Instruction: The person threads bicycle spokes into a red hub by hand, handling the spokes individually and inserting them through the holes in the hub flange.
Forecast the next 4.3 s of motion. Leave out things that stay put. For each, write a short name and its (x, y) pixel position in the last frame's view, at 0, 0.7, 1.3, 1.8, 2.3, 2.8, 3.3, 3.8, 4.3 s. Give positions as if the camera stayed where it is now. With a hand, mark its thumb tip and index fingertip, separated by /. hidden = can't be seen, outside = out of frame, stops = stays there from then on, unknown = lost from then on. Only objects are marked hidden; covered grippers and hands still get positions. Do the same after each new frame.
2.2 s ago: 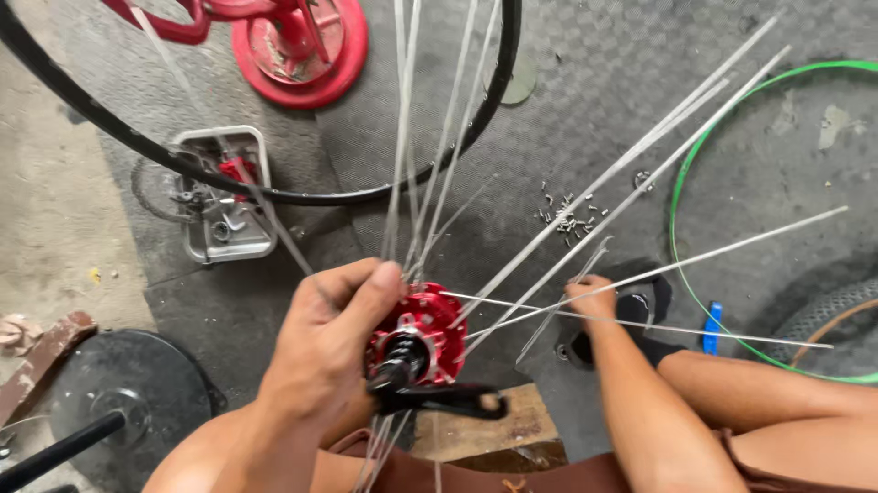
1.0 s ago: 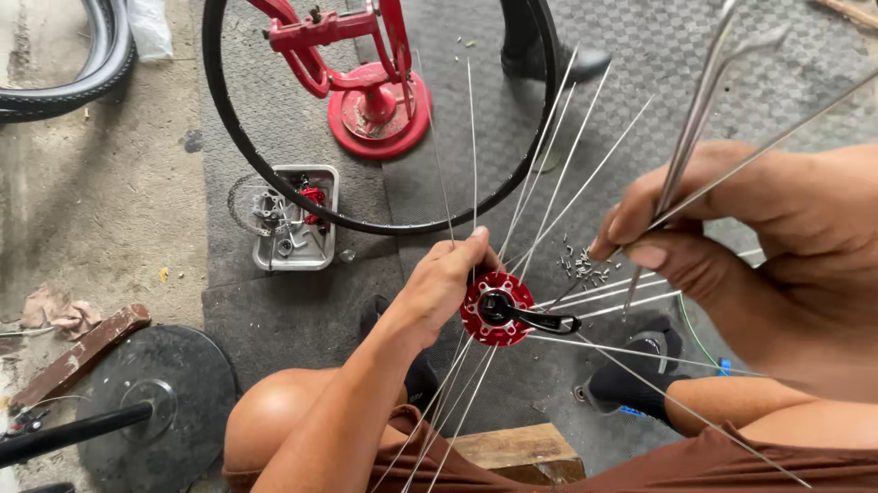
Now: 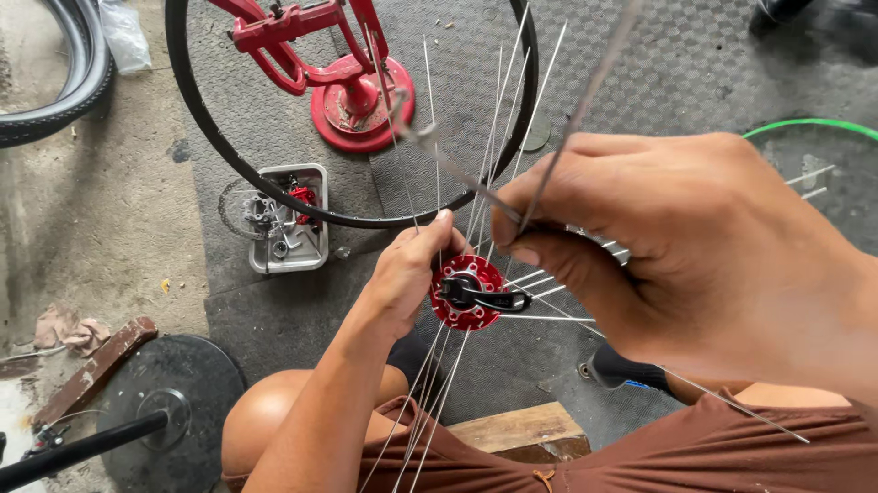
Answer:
red bicycle hub with spokes: (466, 292) (458, 319) (468, 305) (468, 304) (465, 311) (466, 312) (470, 310) (472, 311) (459, 322)
bunch of silver spokes: (494, 200) (435, 271) (609, 154) (605, 174) (536, 287) (473, 278) (679, 124) (493, 193) (424, 274)
left hand: (446, 212)/(466, 258) (436, 218)/(453, 242) (453, 221)/(469, 272) (450, 221)/(471, 273) (449, 225)/(467, 274) (448, 226)/(463, 273) (456, 227)/(474, 278) (457, 231)/(473, 261) (445, 251)/(453, 248)
right hand: (531, 253)/(509, 224) (505, 299)/(466, 273) (565, 218)/(566, 200) (560, 234)/(559, 204) (529, 306)/(524, 282) (518, 317)/(498, 280) (586, 254)/(572, 230) (514, 267)/(504, 240) (482, 310)/(447, 278)

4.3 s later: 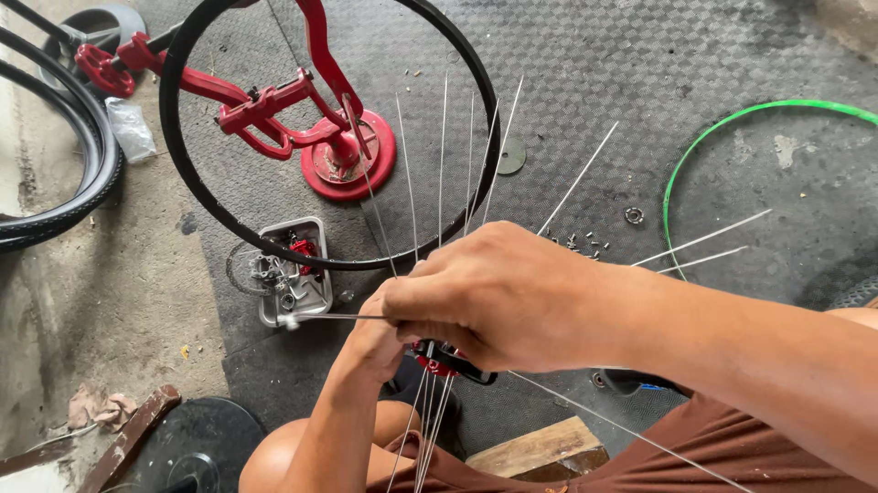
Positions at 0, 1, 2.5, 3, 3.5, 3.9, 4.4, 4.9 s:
red bicycle hub with spokes: (439, 355) (445, 303) (519, 216) (477, 223) (471, 242) (485, 225) (485, 246) (481, 269)
left hand: (418, 289)/(427, 286) (381, 255)/(426, 274) (536, 402)/(562, 389) (446, 253)/(432, 216) (409, 264)/(395, 245) (416, 191)/(425, 177) (464, 199)/(482, 192) (454, 236)/(462, 227)
right hand: (410, 341)/(373, 317) (480, 292)/(451, 269) (525, 37)/(503, 44) (465, 12)/(433, 31) (425, 60)/(411, 80) (442, 24)/(423, 44) (493, 122)/(473, 75) (529, 303)/(516, 290)

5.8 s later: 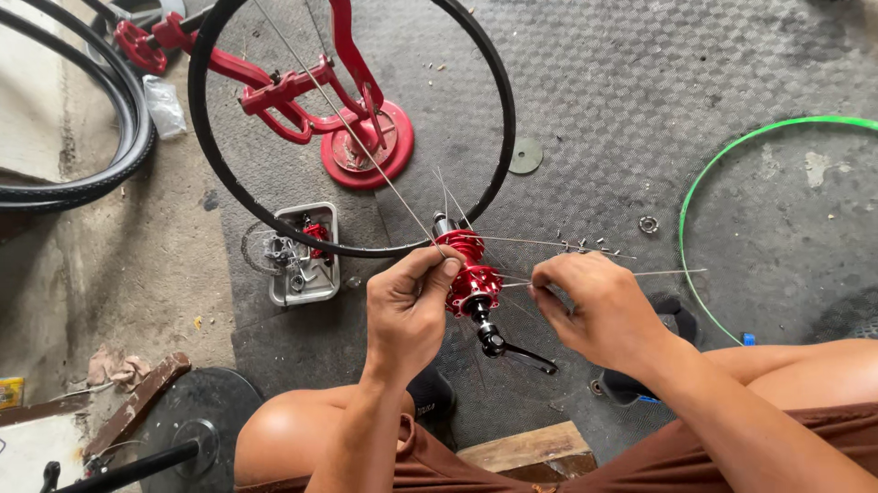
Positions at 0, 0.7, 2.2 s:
red bicycle hub with spokes: (468, 277) (470, 280) (511, 302)
left hand: (453, 264)/(461, 257) (457, 272)/(466, 267) (497, 292)/(511, 274)
right hand: (532, 298)/(534, 282) (540, 316)/(540, 303) (537, 266)/(531, 261)

